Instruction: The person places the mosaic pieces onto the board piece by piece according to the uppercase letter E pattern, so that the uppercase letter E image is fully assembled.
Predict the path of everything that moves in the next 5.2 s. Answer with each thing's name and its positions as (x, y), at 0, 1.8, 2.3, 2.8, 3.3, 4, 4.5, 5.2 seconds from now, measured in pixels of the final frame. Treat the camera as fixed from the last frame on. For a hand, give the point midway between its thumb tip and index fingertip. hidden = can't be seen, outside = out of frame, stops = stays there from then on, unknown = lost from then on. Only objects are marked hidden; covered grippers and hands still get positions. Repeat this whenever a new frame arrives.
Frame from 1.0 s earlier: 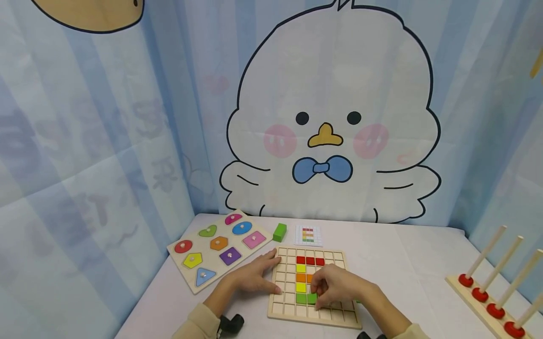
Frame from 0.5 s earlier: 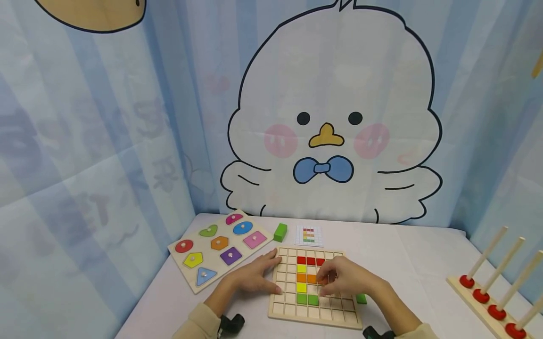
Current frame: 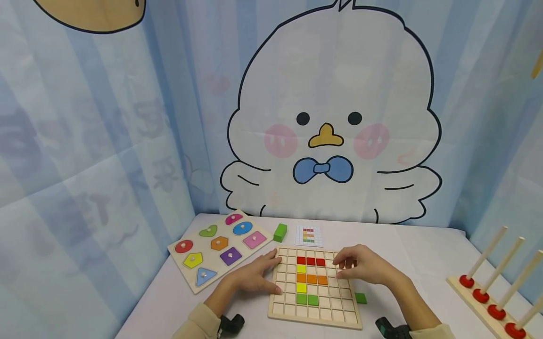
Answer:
green square mosaic tile: (361, 298) (360, 288) (357, 280) (346, 273) (334, 277) (327, 289) (324, 298) (324, 300)
right hand: (335, 269) (360, 288) (354, 276) (345, 271) (336, 275) (328, 287) (327, 296) (328, 299)

